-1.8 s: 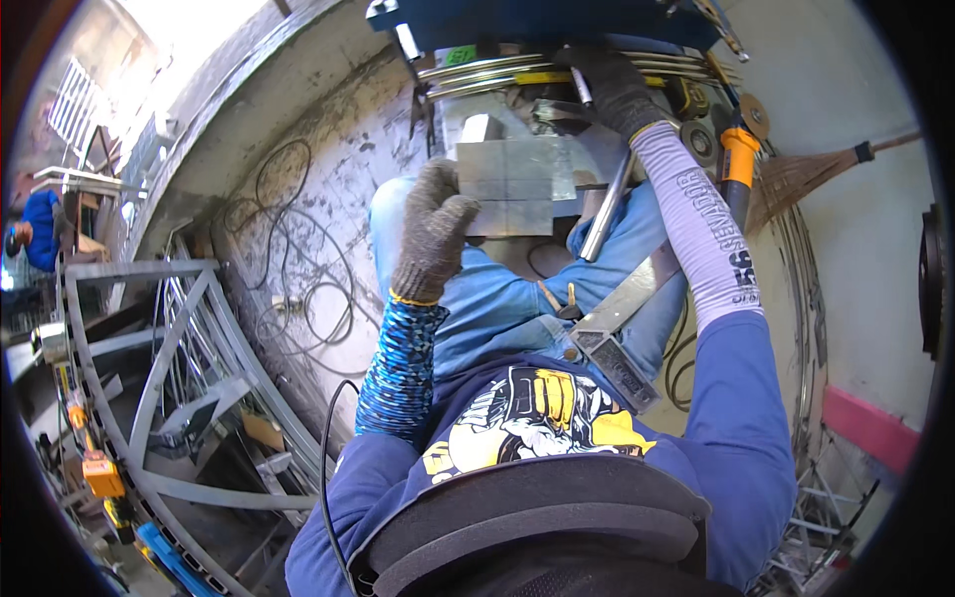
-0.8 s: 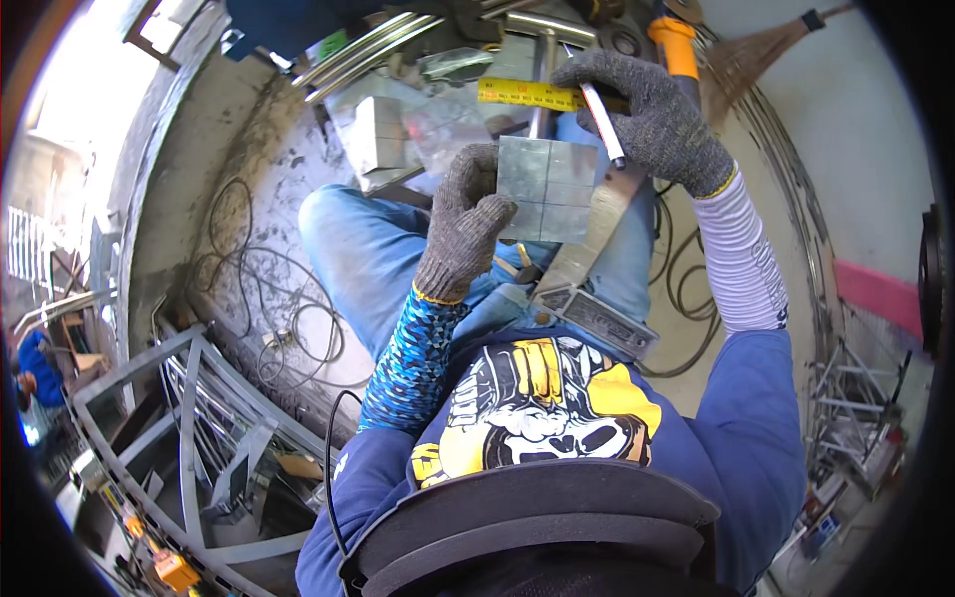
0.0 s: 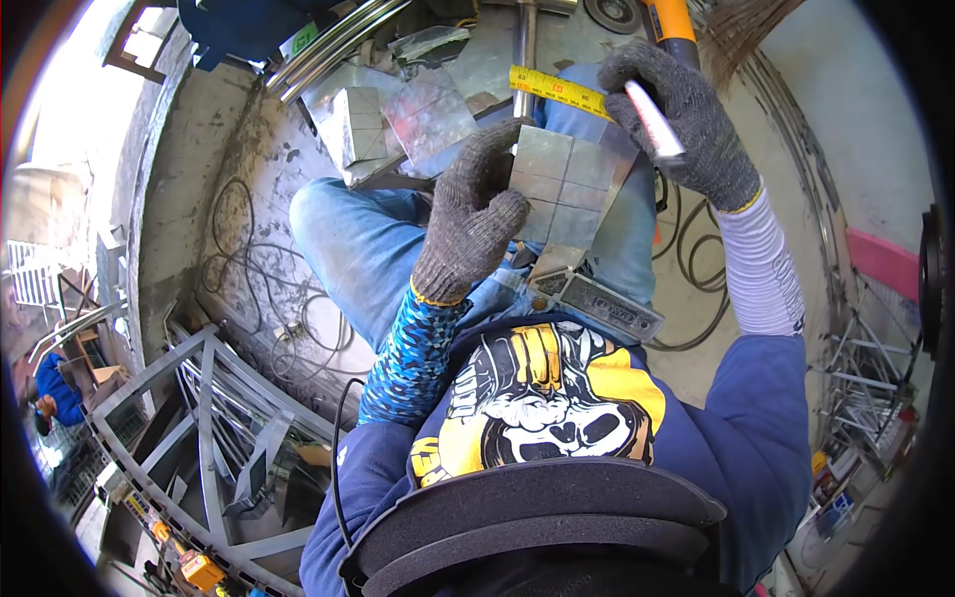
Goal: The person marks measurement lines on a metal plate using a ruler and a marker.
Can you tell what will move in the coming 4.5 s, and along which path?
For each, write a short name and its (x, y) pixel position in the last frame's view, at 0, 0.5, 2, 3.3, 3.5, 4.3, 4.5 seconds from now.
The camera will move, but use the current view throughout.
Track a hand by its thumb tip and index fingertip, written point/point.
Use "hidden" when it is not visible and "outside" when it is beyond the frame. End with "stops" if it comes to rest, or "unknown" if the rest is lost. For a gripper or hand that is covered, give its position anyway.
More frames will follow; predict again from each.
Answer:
yellow measuring tape strip: (564, 93) (566, 121) (547, 111) (544, 117) (543, 116) (583, 85) (585, 77)
white marker pen: (652, 119) (668, 145) (645, 156) (636, 166) (635, 165) (675, 139) (682, 131)
left hand: (519, 205)/(520, 127) (520, 210)/(517, 130) (516, 204)/(500, 123) (507, 208)/(493, 125) (505, 207)/(491, 125) (520, 199)/(512, 122) (520, 187)/(512, 112)
right hand: (619, 97)/(603, 66) (630, 125)/(622, 101) (609, 125)/(593, 94) (615, 132)/(583, 100) (615, 134)/(580, 99) (640, 104)/(628, 76) (648, 103)/(635, 72)

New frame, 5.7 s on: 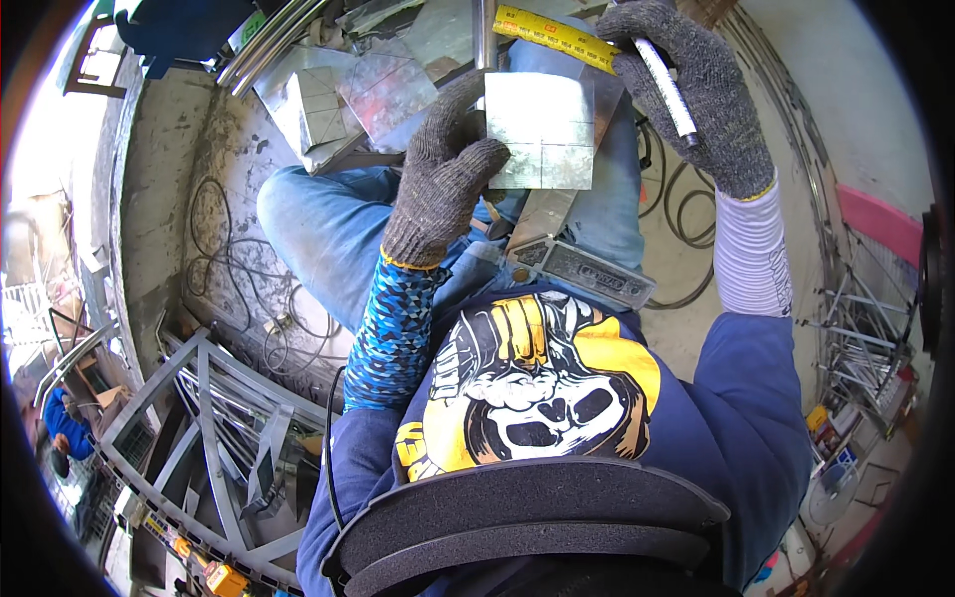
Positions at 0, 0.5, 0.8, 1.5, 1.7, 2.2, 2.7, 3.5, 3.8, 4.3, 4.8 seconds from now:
square metal plate with marked lines: (539, 131) (582, 115) (579, 116) (575, 128) (575, 119) (578, 143) (580, 151) (591, 99) (593, 60) (487, 34) (565, 82)
yellow measuring tape strip: (561, 39) (588, 19) (586, 20) (567, 22) (566, 12) outside outside outside stops
white marker pen: (666, 87) (686, 74) (681, 74) (662, 67) (663, 56) outside outside (676, 55) (699, 44) (746, 84) (705, 95)
left hand: (501, 150)/(486, 79) (547, 126)/(540, 69) (540, 130)/(535, 86) (534, 138)/(529, 96) (531, 129)/(525, 92) (538, 154)/(535, 130) (536, 163)/(536, 142) (540, 80)/(542, 59) (525, 102)/(528, 73) (440, 71)/(461, 71) (519, 114)/(530, 129)
right hand: (625, 66)/(618, 31) (647, 51)/(634, 10) (643, 53)/(632, 11) (630, 46)/(612, 9) (630, 35)/(615, 1) outside outside (621, 59)/(610, 15) (640, 33)/outside (691, 50)/(707, 24) (651, 71)/(663, 27)

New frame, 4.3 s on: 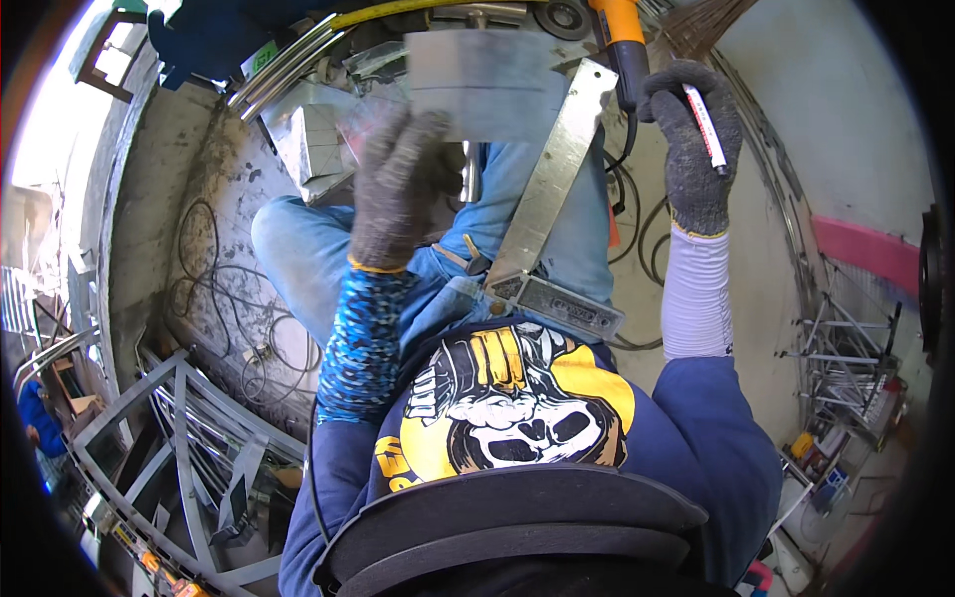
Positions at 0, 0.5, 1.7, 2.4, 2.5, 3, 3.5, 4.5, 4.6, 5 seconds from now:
square metal plate with marked lines: (477, 87) (542, 132) (578, 174) (577, 159) (575, 160) (583, 144) (577, 146) stops
white marker pen: (704, 127) (666, 139) (655, 155) (660, 137) (655, 138) (653, 108) (648, 109) (634, 116) stops
steel try square ruler: (548, 188) (548, 188) (505, 170) (550, 177) (550, 177) (561, 171) stops
left hand: (436, 117)/(453, 119) (501, 159)/(510, 174) (484, 197)/(481, 188) (529, 199)/(521, 192) (536, 208)/(530, 193) (557, 192)/(550, 163) (555, 194)/(547, 167) stops
right hand: (656, 100)/(671, 75) (618, 121)/(630, 80) (620, 151)/(630, 115) (620, 137)/(634, 97) (614, 140)/(632, 95) (615, 110)/(625, 71) (617, 114)/(634, 68) (586, 115)/(608, 69) stops

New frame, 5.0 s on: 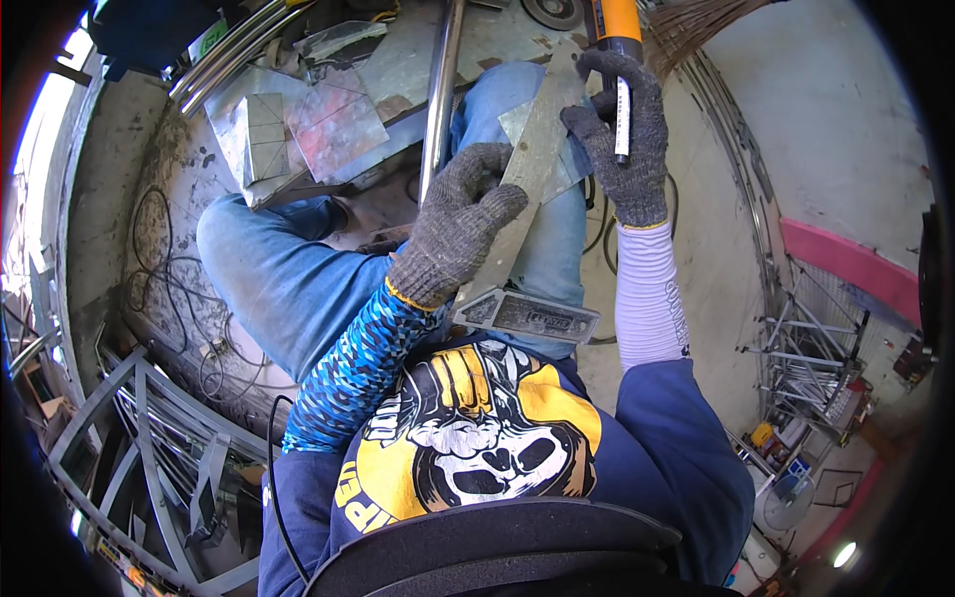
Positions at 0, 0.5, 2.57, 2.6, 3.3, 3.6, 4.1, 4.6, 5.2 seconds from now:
square metal plate with marked lines: (548, 146) (547, 147) (555, 144) (555, 144) (557, 146) (562, 155) (563, 162) (563, 148) (557, 141)
white marker pen: (622, 118) (622, 117) (670, 105) (666, 106) (597, 57) (539, 56) (532, 64) (527, 42) (541, 16)
right hand: (569, 114)/(600, 63) (566, 113)/(598, 63) (618, 72)/(623, 43) (613, 74)/(619, 45) (551, 88)/(545, 71) (505, 104)/(515, 83) (502, 114)/(505, 88) (510, 103)/(493, 83) (516, 54)/(529, 43)

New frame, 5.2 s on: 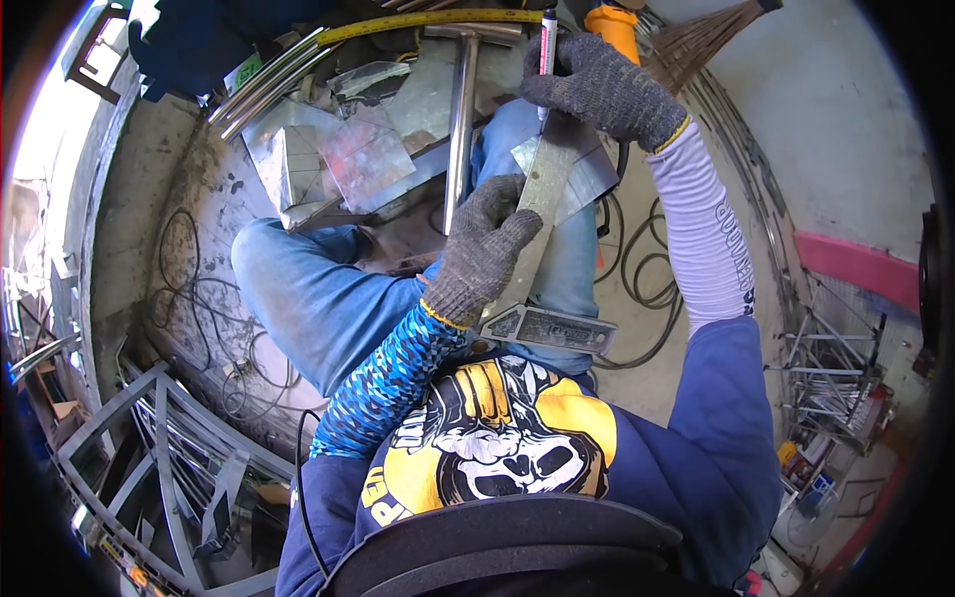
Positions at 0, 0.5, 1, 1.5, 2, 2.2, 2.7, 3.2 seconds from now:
square metal plate with marked lines: (567, 169) (565, 169) (570, 183) (567, 168) (572, 168) (560, 163) (587, 143) (570, 171)
white marker pen: (546, 54) (577, 45) (533, 97) (570, 42) (648, 158) (631, 110) (673, 133) (650, 195)
steel try square ruler: (543, 190) (542, 191) (540, 197) (543, 191) (544, 192) (559, 202) (477, 179) (547, 186)
left hand: (534, 220)/(529, 190) (533, 221)/(526, 189) (536, 223)/(528, 191) (536, 225)/(527, 189) (534, 227)/(522, 211) (538, 252)/(534, 228) (468, 234)/(465, 208) (526, 219)/(514, 175)
right hand: (526, 90)/(537, 79) (548, 80)/(548, 68) (521, 137)/(507, 128) (543, 77)/(546, 63) (611, 159)/(618, 132) (601, 117)/(605, 74) (640, 147)/(640, 114) (612, 198)/(632, 166)

